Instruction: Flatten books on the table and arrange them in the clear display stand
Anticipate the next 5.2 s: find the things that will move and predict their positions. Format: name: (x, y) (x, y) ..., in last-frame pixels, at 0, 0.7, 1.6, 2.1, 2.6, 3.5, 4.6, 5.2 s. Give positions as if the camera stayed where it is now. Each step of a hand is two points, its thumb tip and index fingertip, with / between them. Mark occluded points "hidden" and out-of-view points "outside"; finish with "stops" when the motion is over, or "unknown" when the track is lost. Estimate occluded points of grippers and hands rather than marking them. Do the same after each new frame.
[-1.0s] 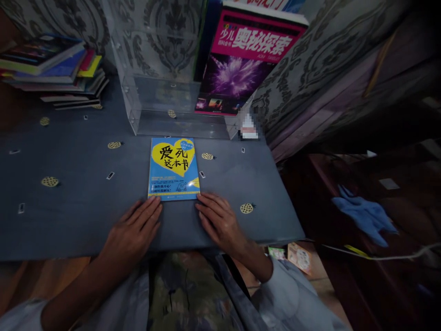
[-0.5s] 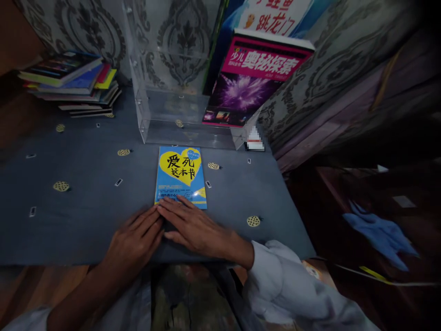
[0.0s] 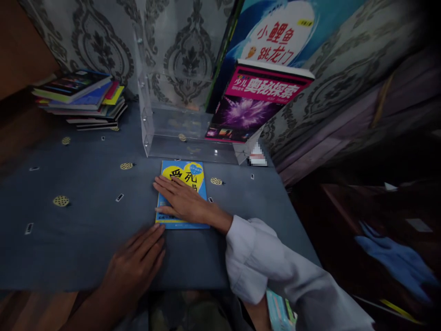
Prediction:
left hand: (161, 247)/(167, 239) (164, 249)/(173, 227) (189, 191)/(189, 167) (200, 195)/(206, 169) (199, 198)/(207, 176) (203, 205)/(208, 185) (199, 233)/(203, 223) (202, 234)/(214, 220)
right hand: (153, 212)/(151, 186) (188, 186)/(193, 167) (196, 187)/(197, 168) (208, 175)/(208, 160) (211, 171)/(207, 160) (213, 172)/(205, 162) (178, 203)/(166, 198) (175, 179)/(171, 166)

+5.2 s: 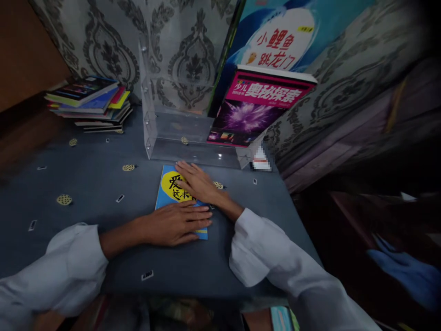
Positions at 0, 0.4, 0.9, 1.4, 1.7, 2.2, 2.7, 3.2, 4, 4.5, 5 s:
small blue book with yellow heart: (183, 200) (183, 200) (183, 200) (183, 200) (180, 199) (177, 204) (168, 196) (167, 198) (170, 203) stops
left hand: (199, 240)/(213, 225) (199, 240)/(212, 225) (196, 227)/(208, 214) (178, 191)/(187, 178) (182, 199)/(186, 178) (187, 220)/(188, 193) (189, 213)/(187, 193) (191, 212)/(188, 195) (168, 238)/(170, 211) (172, 236)/(178, 217) (174, 218)/(185, 201)
right hand: (175, 183)/(171, 169) (188, 184)/(185, 169) (193, 178)/(187, 167) (197, 177)/(192, 168) (197, 177)/(191, 168) (202, 186)/(198, 177) (214, 196)/(207, 187) (215, 197)/(209, 186) (202, 199)/(198, 180) (201, 215)/(190, 199) (190, 220)/(181, 211)

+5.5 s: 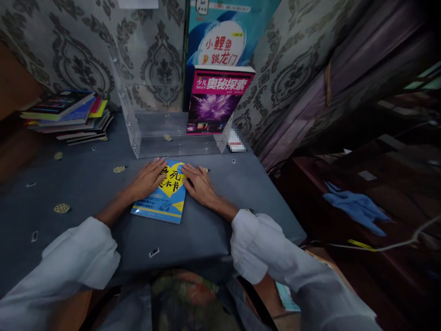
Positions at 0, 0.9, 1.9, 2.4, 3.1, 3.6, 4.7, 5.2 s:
small blue book with yellow heart: (161, 190) (164, 192) (179, 195) (179, 197) (179, 197) (180, 200) (182, 155) (187, 154)
left hand: (165, 174)/(167, 163) (161, 181)/(160, 173) (165, 215)/(180, 197) (165, 218)/(179, 207) (167, 221)/(181, 204) (163, 217)/(180, 206) (173, 160)/(165, 151) (174, 158)/(168, 153)
right hand: (183, 179)/(177, 170) (184, 200)/(181, 182) (204, 191)/(195, 189) (148, 195)/(141, 186) (179, 189)/(181, 171) (194, 266)/(195, 208) (192, 162)/(192, 158) (195, 163)/(196, 162)

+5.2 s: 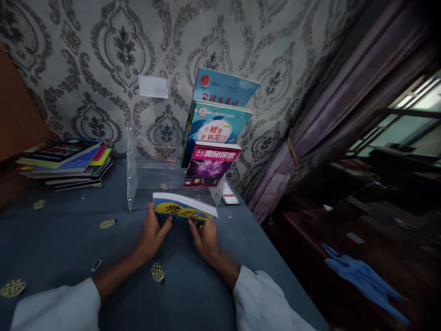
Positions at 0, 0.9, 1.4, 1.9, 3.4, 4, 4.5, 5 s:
small blue book with yellow heart: (183, 210) (183, 220) (174, 242) (172, 244) (172, 243) (192, 237) (221, 144) (219, 153)
left hand: (171, 214)/(164, 207) (176, 220)/(166, 209) (176, 235)/(170, 220) (199, 253)/(192, 225) (169, 218)/(165, 214) (187, 220)/(177, 212) (201, 143)/(194, 136) (202, 151)/(197, 149)
right hand: (192, 220)/(192, 217) (191, 220)/(193, 218) (205, 213)/(198, 212) (206, 207)/(195, 218) (195, 219)/(196, 206) (213, 244)/(205, 228) unknown

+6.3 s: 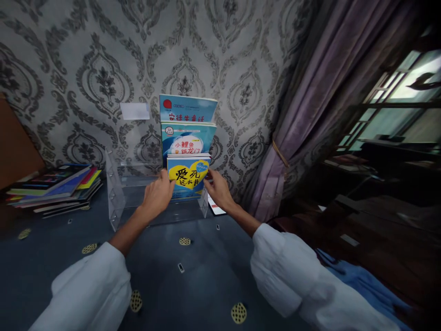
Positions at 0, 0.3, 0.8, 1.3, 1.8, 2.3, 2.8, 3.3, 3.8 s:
left hand: (172, 180)/(166, 178) (172, 180)/(169, 178) (169, 182)/(169, 177) (171, 175)/(163, 154) (171, 176)/(166, 154) (170, 178)/(167, 158) (163, 181)/(162, 164) (166, 194)/(167, 189) (167, 193)/(166, 184)
right hand: (204, 180)/(202, 168) (204, 179)/(199, 170) (205, 181)/(199, 175) (203, 176)/(201, 168) (204, 175)/(202, 166) (203, 170)/(202, 156) (203, 174)/(203, 162) (204, 183)/(203, 175) (204, 181)/(203, 173)

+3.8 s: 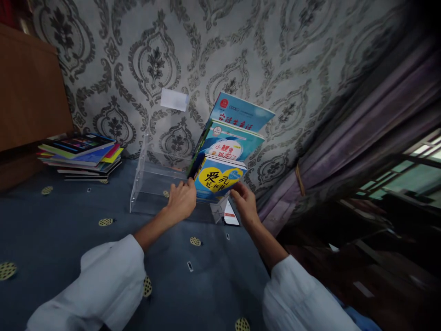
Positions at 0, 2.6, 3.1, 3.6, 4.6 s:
black book with colorful cover pictures: (77, 143) (77, 143) (86, 143) (79, 145) (74, 205)
left hand: (191, 191)/(191, 180) (137, 180)/(160, 183) (94, 148)/(81, 144) (88, 154)/(70, 156) (33, 232)/(45, 232)
right hand: (231, 189)/(229, 180) (115, 271)/(106, 270) (125, 267)/(110, 268) (124, 269)/(110, 268) (124, 264)/(110, 268)

